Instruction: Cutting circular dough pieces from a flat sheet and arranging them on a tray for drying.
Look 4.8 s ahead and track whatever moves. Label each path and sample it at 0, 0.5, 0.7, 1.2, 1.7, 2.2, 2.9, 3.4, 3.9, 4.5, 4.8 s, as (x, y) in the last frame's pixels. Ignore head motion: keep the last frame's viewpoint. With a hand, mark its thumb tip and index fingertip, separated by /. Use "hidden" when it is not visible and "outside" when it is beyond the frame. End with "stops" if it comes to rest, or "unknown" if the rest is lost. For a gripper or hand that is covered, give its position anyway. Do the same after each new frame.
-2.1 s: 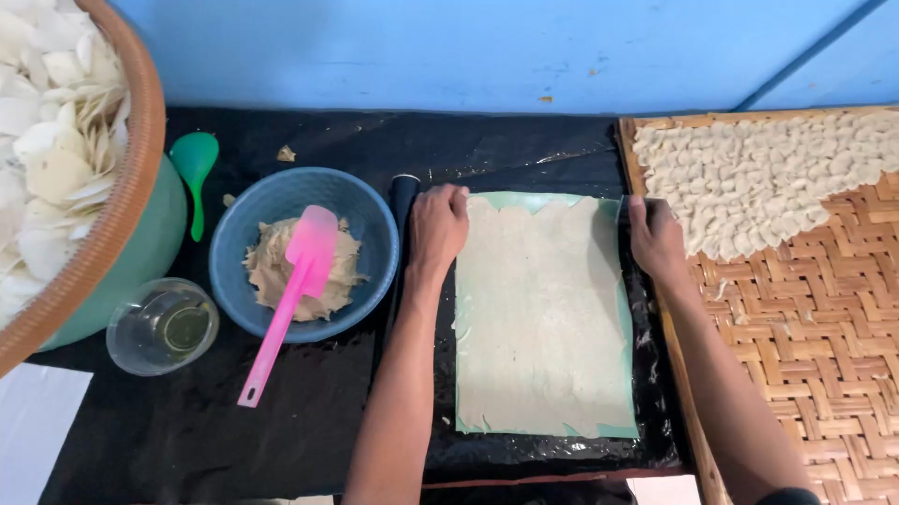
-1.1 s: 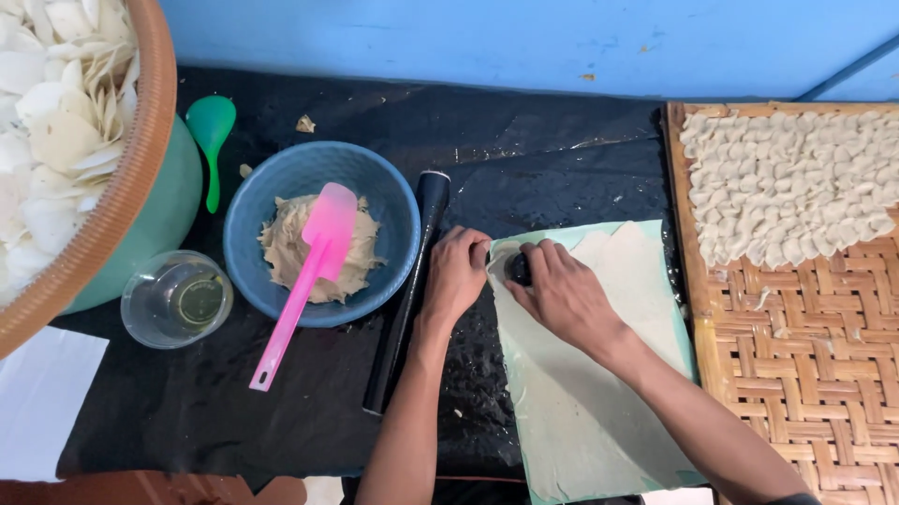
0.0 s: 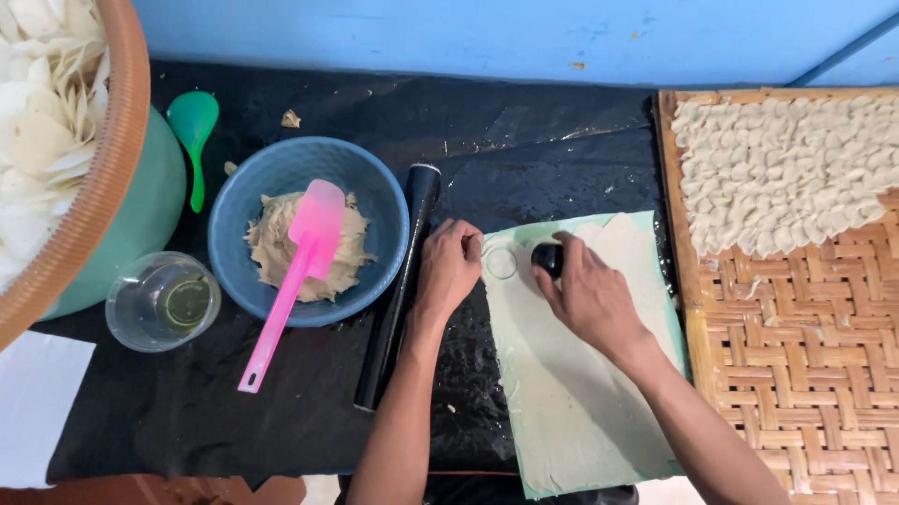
small black round dough cutter: (548, 258) (525, 261) (524, 264) (577, 257) (554, 257) (591, 243) (580, 248) (635, 236) (605, 239) (662, 233) (643, 254)
right hand: (538, 270)/(564, 239) (513, 269)/(544, 258) (513, 274)/(540, 259) (567, 268)/(593, 239) (539, 261)/(569, 253) (581, 249)/(605, 232) (565, 253)/(597, 248) (620, 241)/(653, 222) (588, 244)/(621, 239) (649, 237)/(676, 230) (628, 261)/(659, 242)

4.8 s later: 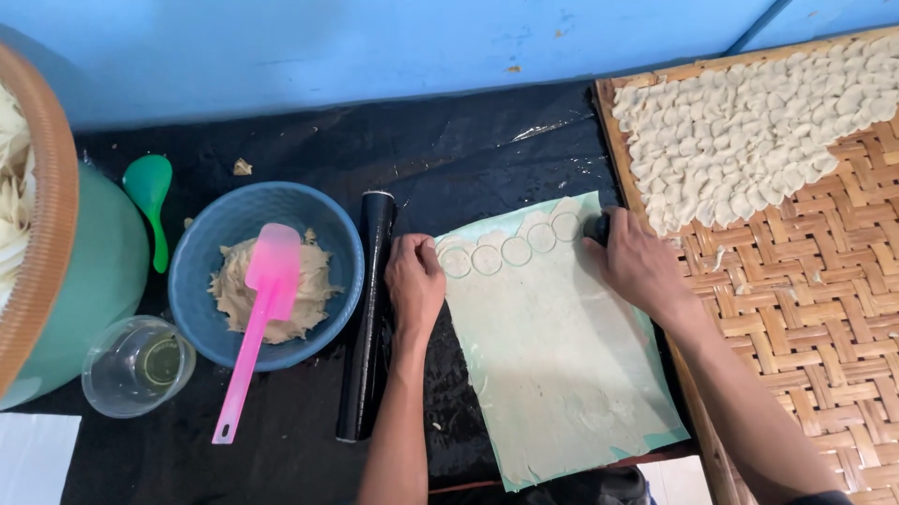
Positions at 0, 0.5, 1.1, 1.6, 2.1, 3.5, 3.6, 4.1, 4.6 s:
small black round dough cutter: (600, 229) (591, 230) (631, 213) (597, 210) (593, 217) (460, 289) (462, 289) (494, 290) (489, 289)
right hand: (586, 239)/(615, 215) (576, 238)/(607, 225) (621, 216)/(646, 201) (589, 218)/(602, 194) (584, 221)/(597, 196) (449, 304)/(472, 278) (451, 300)/(475, 280) (484, 306)/(505, 281) (476, 299)/(505, 282)

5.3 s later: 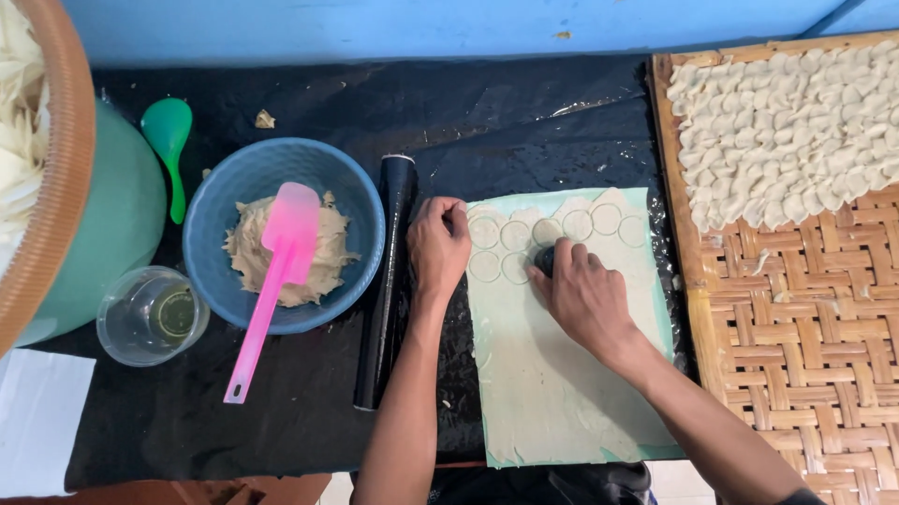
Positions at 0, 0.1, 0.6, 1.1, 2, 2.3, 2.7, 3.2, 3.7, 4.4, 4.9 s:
green plastic sheet with flattened dough: (569, 324) (570, 325) (572, 326) (569, 326) (568, 327) (567, 327) (569, 330) (570, 328) (569, 328) (573, 312) (572, 304)
small black round dough cutter: (548, 260) (544, 259) (593, 253) (577, 253) (605, 248) (599, 248) (667, 251) (634, 262) (685, 256) (657, 186) (484, 281)
right hand: (532, 270)/(566, 259) (529, 267)/(564, 261) (577, 260)/(610, 242) (560, 257)/(595, 256) (589, 257)/(622, 239) (584, 256)/(618, 246) (648, 259)/(687, 240) (616, 267)/(655, 266) (676, 254)/(703, 252) (644, 179)/(671, 174) (472, 297)/(490, 264)

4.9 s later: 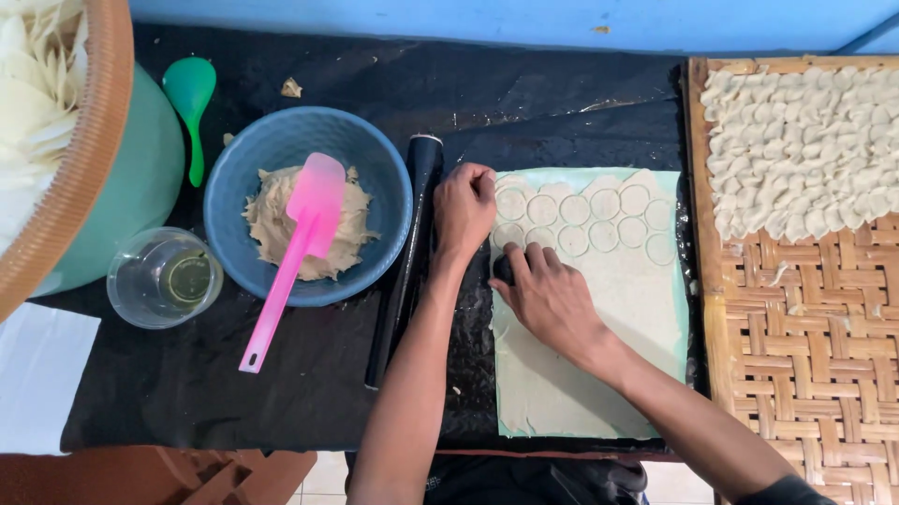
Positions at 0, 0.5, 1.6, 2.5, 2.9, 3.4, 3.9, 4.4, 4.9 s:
small black round dough cutter: (506, 268) (504, 266) (520, 298) (540, 270) (587, 271) (570, 271) (617, 263) (602, 268) (650, 263)
right hand: (492, 283)/(513, 252) (490, 280)/(518, 255) (506, 309)/(531, 294) (528, 283)/(558, 265) (575, 283)/(602, 259) (554, 280)/(589, 274) (601, 268)/(631, 253) (586, 273)/(623, 275) (633, 266)/(663, 254)

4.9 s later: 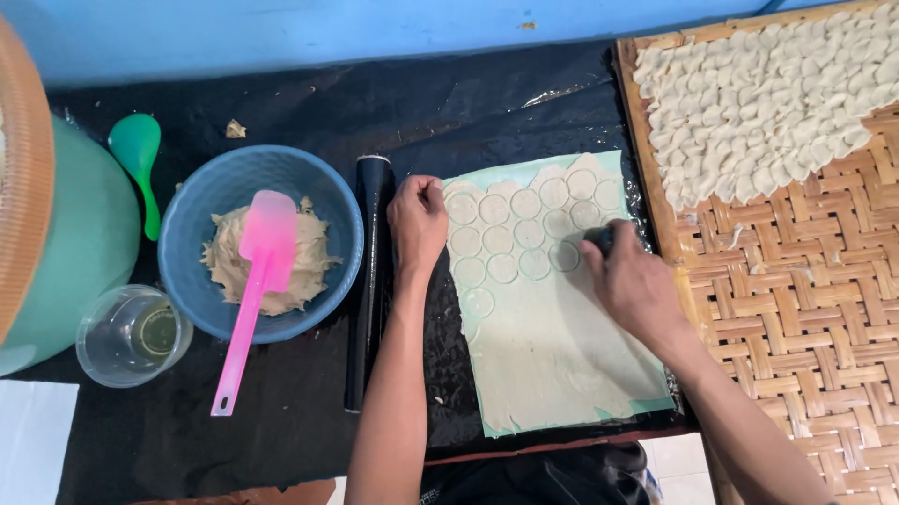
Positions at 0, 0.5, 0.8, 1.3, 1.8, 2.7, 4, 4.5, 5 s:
small black round dough cutter: (600, 241) (590, 245) (588, 244) (634, 268) (621, 268) (594, 281) (565, 287) (535, 295) (532, 300)
right hand: (583, 246)/(612, 230) (572, 250)/(610, 246) (571, 250)/(609, 244) (618, 278)/(651, 256) (605, 272)/(644, 271) (578, 291)/(612, 278) (554, 297)/(583, 281) (523, 306)/(555, 291) (519, 310)/(548, 291)

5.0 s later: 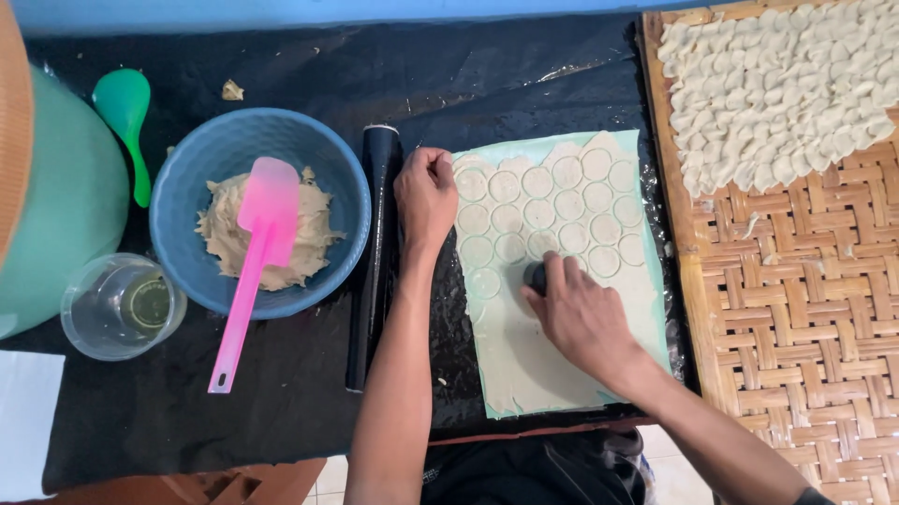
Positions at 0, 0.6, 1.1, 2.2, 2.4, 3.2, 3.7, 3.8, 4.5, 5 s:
green plastic sheet with flattened dough: (560, 274) (560, 273) (560, 273) (557, 216) stops
small black round dough cutter: (538, 278) (508, 279) (566, 432) (523, 289) (491, 271) (511, 262) (500, 300) (498, 299) (516, 332) (514, 333)
left hand: (447, 154)/(445, 160) (445, 156)/(442, 161) (442, 152)/(443, 157) (418, 141)/(406, 108) (418, 141)/(409, 110) (424, 144)/(416, 113) stops
right hand: (524, 289)/(555, 269) (498, 291)/(526, 262) (556, 447)/(586, 423) (504, 303)/(539, 274) (475, 286)/(505, 250) (499, 275)/(525, 243) (488, 314)/(516, 283) (490, 318)/(508, 284) (503, 349)/(526, 311) (502, 350)/(532, 319)

